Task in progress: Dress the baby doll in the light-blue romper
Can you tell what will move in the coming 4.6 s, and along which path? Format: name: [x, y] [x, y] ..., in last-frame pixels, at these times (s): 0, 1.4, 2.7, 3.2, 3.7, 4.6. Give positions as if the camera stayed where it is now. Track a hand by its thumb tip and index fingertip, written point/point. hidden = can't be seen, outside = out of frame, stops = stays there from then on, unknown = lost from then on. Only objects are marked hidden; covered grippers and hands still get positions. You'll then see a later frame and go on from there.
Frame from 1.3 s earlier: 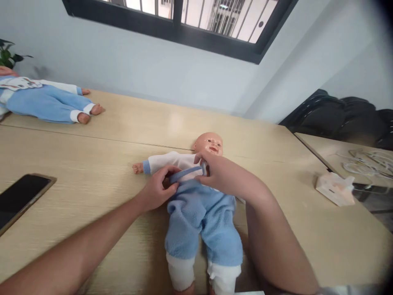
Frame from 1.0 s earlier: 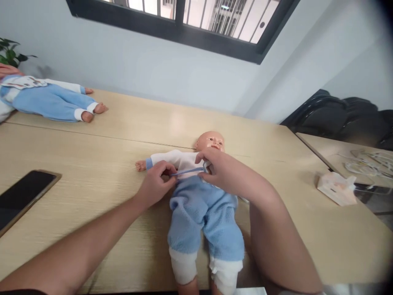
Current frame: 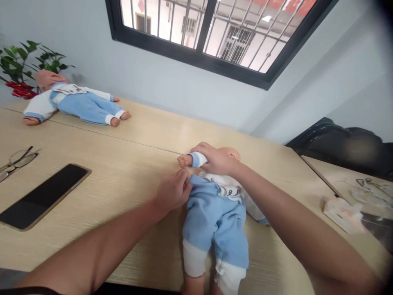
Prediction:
baby doll: [216, 193] [214, 199] [215, 193] [215, 196] [216, 196] [226, 205]
light-blue romper: [215, 211] [208, 216] [206, 210] [206, 211] [207, 214] [222, 223]
left hand: [188, 181]/[185, 184] [190, 175]/[185, 167] [171, 157]/[174, 159] [170, 165]/[170, 163] unknown
right hand: [201, 162]/[190, 157] [193, 162]/[199, 168] [218, 155]/[218, 166] [239, 205]/[240, 212] [242, 210]/[240, 205] [245, 210]/[248, 212]

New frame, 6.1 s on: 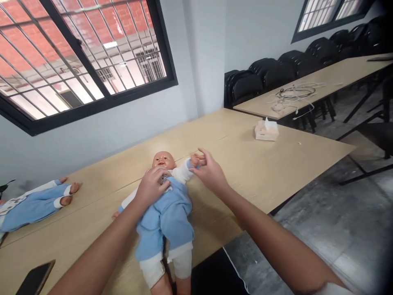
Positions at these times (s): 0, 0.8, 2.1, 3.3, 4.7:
baby doll: [165, 197] [164, 198] [169, 204] [170, 193] [159, 202]
light-blue romper: [166, 215] [165, 216] [170, 240] [171, 216] [158, 222]
left hand: [167, 178]/[170, 177] [165, 182]/[165, 182] [173, 227]/[181, 217] [203, 197]/[203, 197] [150, 277]/[151, 273]
right hand: [191, 169]/[195, 151] [176, 175]/[177, 178] [183, 169]/[185, 174] [186, 167]/[183, 173] outside/[152, 292]

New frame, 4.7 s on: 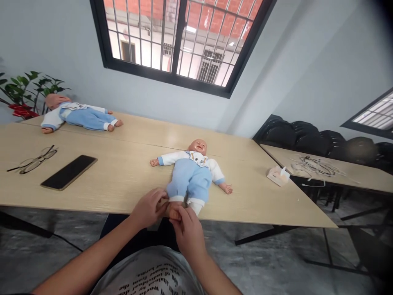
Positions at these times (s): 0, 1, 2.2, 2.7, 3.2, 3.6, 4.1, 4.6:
baby doll: [193, 167] [193, 170] [196, 170] [196, 168] [200, 165] [197, 163] [197, 160] [197, 157]
left hand: [167, 203]/[167, 202] [183, 228]/[186, 217] [191, 231]/[193, 220] [190, 233]/[187, 228] [180, 160]/[179, 157] [177, 160]/[178, 161] [173, 160]/[173, 161] [177, 162]/[178, 163]
right hand: [174, 217]/[173, 208] [197, 207]/[196, 204] [202, 219]/[198, 223] [219, 175]/[218, 170] [208, 173]/[214, 168] [206, 167]/[202, 168] [206, 167]/[204, 168] [209, 167]/[206, 168]

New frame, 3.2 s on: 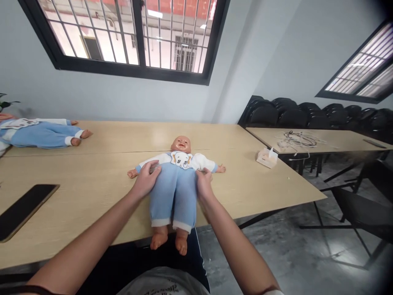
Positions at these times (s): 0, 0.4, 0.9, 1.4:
baby doll: [178, 172] [175, 168] [175, 165] [174, 162]
right hand: [196, 172]/[201, 165] [192, 166]/[189, 168] [192, 166]/[191, 167] [194, 166]/[192, 167]

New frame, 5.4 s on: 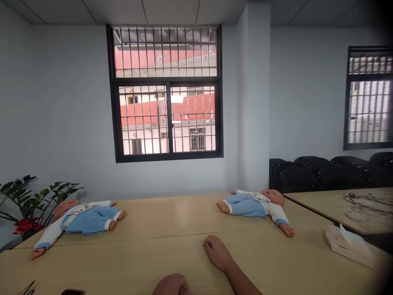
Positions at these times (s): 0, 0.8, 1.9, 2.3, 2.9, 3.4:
baby doll: [257, 204] [257, 204] [257, 204] [254, 205] [232, 211] [212, 236]
light-blue romper: [249, 206] [249, 206] [249, 206] [246, 208] [226, 215] [209, 250]
left hand: outside [185, 290]/outside [185, 293]/outside [185, 293]/outside [184, 290]/outside [178, 266]/[178, 274]
right hand: [209, 244]/[203, 247] [207, 244]/[202, 247] [229, 208]/[234, 202] [223, 209]/[226, 207] [218, 228]/[216, 234] outside

